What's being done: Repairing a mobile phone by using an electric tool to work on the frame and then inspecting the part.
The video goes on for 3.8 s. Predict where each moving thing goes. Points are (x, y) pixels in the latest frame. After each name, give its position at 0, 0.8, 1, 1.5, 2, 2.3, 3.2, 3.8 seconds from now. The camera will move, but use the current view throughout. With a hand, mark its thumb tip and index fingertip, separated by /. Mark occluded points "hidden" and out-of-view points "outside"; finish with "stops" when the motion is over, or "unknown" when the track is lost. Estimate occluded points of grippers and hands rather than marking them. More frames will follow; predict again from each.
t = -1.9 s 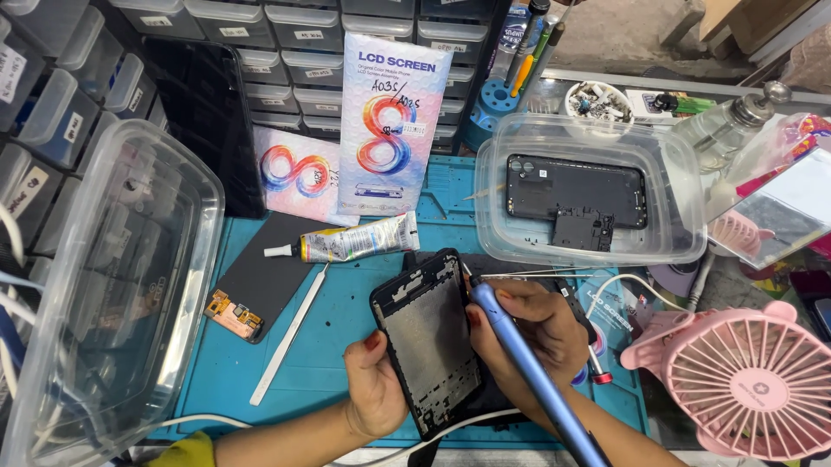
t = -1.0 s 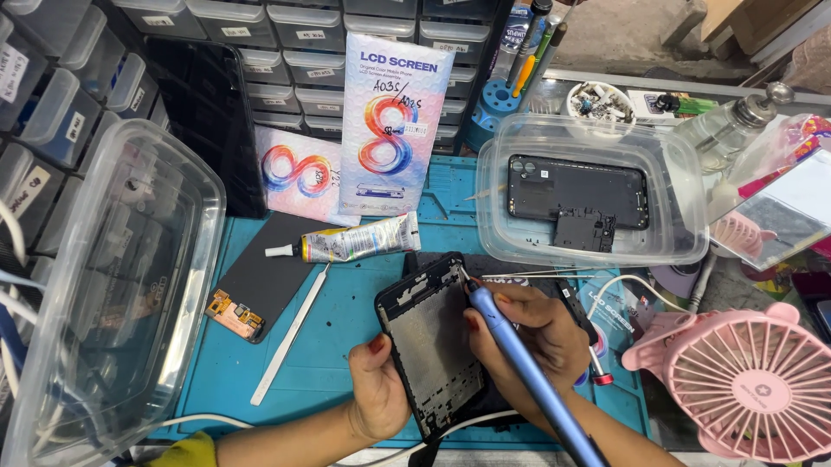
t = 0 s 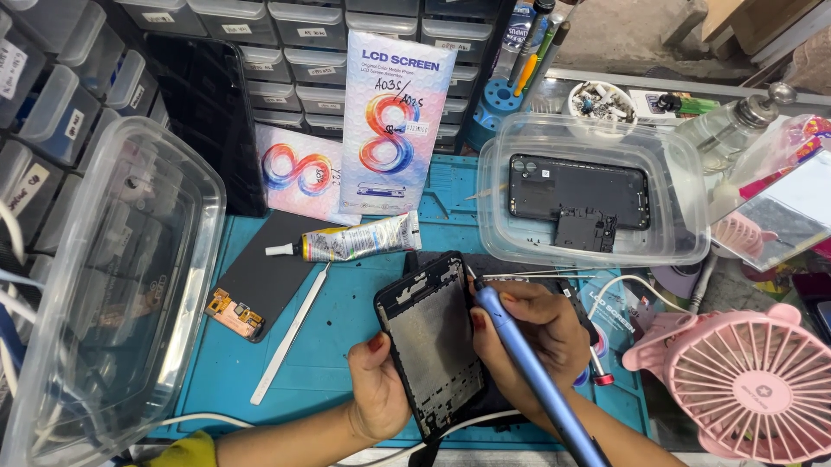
black phone frame with silver plate: (432, 345) (434, 348) (434, 349) (435, 354) (437, 356) (435, 354) (440, 359) (442, 359)
blue pen-shaped electric tool: (534, 372) (532, 374) (528, 375) (535, 375) (603, 365) (612, 354) (652, 315) (651, 323)
left hand: (381, 339)/(389, 329) (379, 340)/(385, 310) (378, 340)/(383, 308) (378, 336)/(392, 312) (378, 325)/(403, 309) (385, 316)/(483, 313) (393, 306)/(491, 331) (396, 306)/(491, 331)
right hand: (477, 316)/(510, 310) (472, 316)/(505, 306) (469, 322)/(500, 313) (482, 321)/(510, 314) (510, 310)/(526, 300) (515, 300)/(530, 297) (569, 269)/(563, 293) (567, 273)/(562, 295)

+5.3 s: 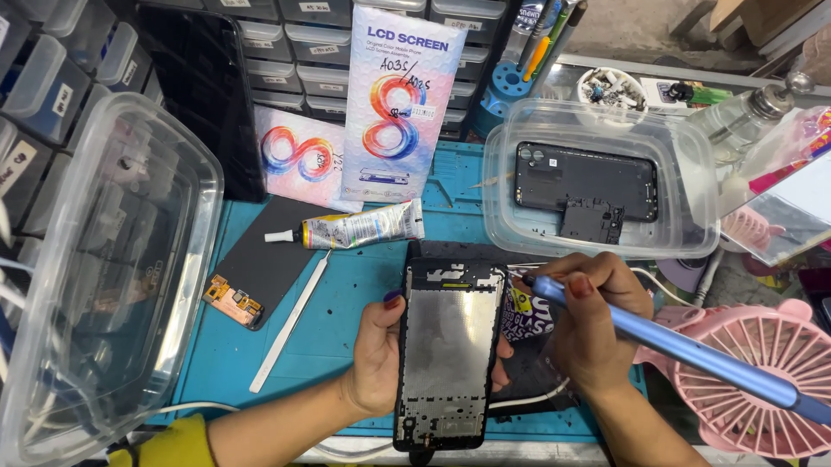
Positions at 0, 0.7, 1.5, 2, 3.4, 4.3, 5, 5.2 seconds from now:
black phone frame with silver plate: (449, 353) (450, 356) (454, 364) (447, 377) (374, 322) (363, 299) (344, 296) (354, 303)
blue pen-shaped electric tool: (666, 341) (652, 335) (615, 346) (598, 347) (636, 357) (654, 336) (656, 357) (651, 362)
left hand: (402, 298)/(500, 316) (409, 296)/(504, 334) (423, 297)/(510, 333) (441, 299)/(492, 337) (446, 319)/(462, 324) (433, 308)/(452, 333) (424, 300)/(449, 318) (430, 305)/(454, 325)
right hand: (575, 278)/(571, 297) (557, 278)/(554, 294) (523, 275)/(523, 249) (497, 288)/(500, 272) (594, 289)/(568, 254) (554, 271)/(558, 287) (552, 292)/(555, 305) (554, 293)/(556, 301)

